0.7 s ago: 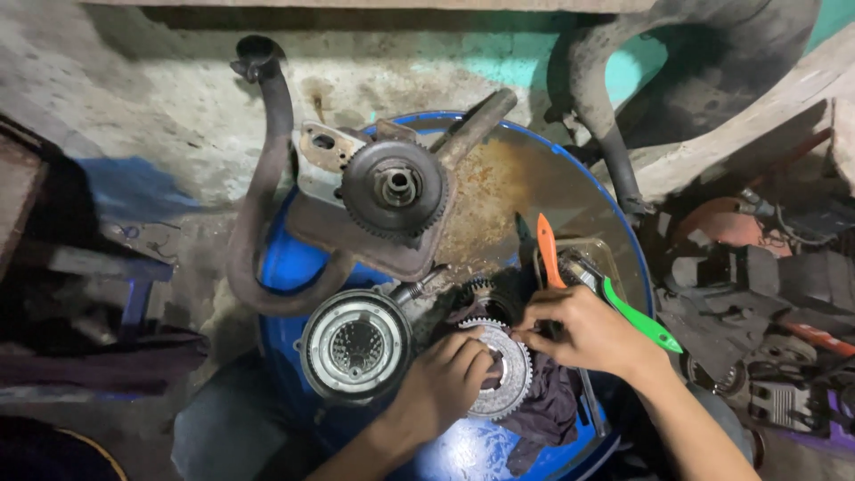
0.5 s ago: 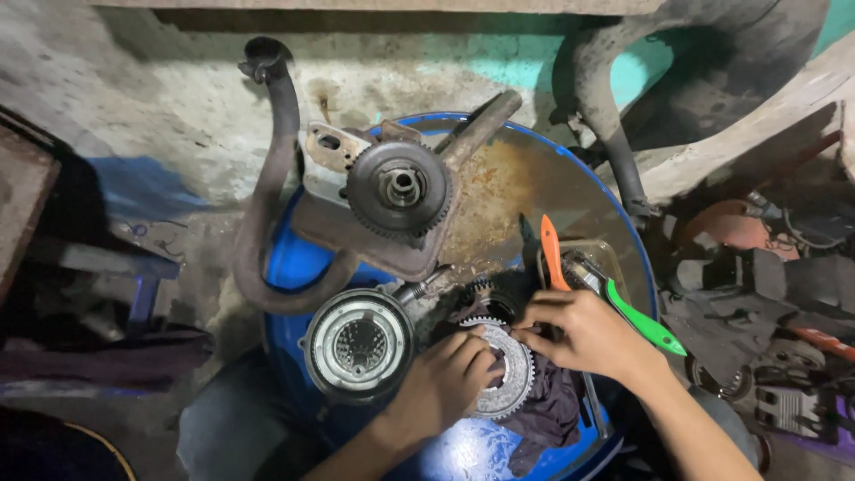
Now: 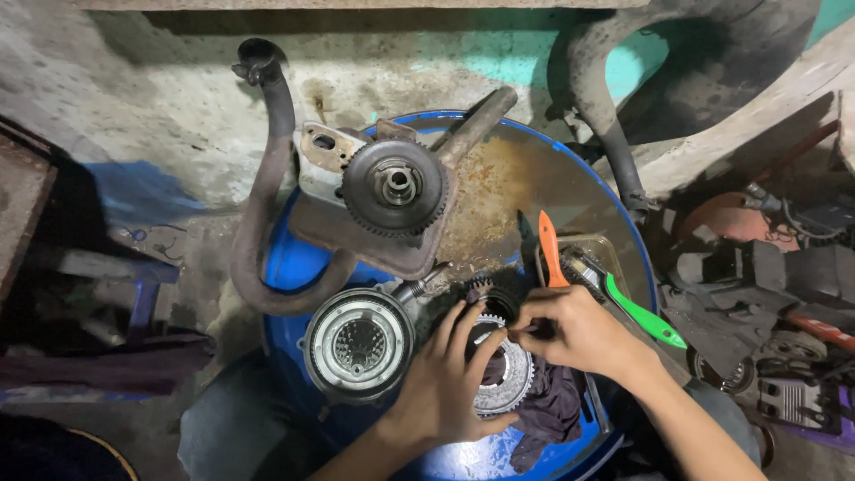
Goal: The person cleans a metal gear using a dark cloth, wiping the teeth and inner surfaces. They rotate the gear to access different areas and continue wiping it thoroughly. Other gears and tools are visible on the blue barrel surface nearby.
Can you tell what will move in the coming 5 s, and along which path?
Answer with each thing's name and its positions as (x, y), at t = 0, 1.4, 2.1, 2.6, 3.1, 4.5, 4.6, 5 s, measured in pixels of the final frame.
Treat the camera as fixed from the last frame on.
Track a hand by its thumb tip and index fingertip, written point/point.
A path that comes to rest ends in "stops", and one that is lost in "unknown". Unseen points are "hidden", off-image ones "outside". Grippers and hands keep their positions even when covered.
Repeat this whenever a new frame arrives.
left hand: (513, 421)/(503, 330) (493, 428)/(495, 319) (499, 426)/(495, 321) (511, 419)/(481, 320) (502, 427)/(494, 313) (515, 416)/(477, 315) (515, 411)/(474, 313) (515, 424)/(487, 312)
right hand: (516, 337)/(516, 334) (523, 341)/(525, 336) (528, 345)/(530, 341) (532, 347)/(539, 349) (526, 341)/(532, 341) (532, 368)/(541, 365) (533, 374)/(541, 370) (519, 339)/(525, 332)

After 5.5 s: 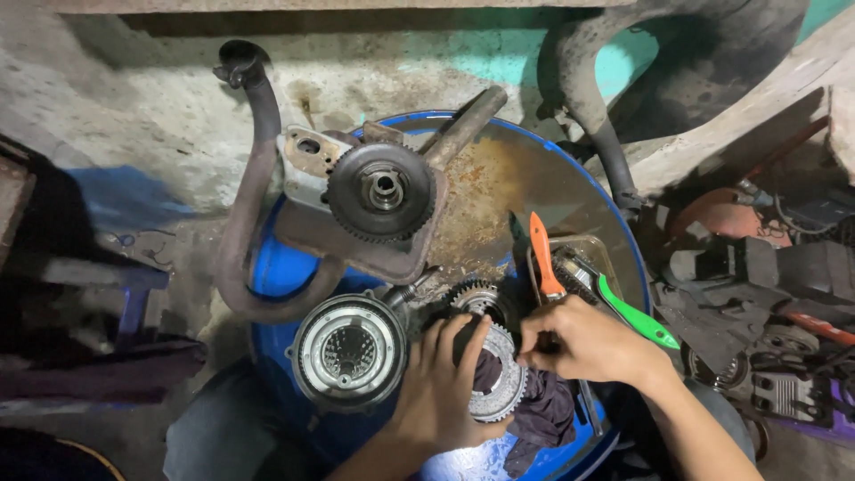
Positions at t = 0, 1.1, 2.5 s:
right hand: (528, 357)/(528, 360) (523, 378)/(521, 378) (515, 340)/(522, 334)

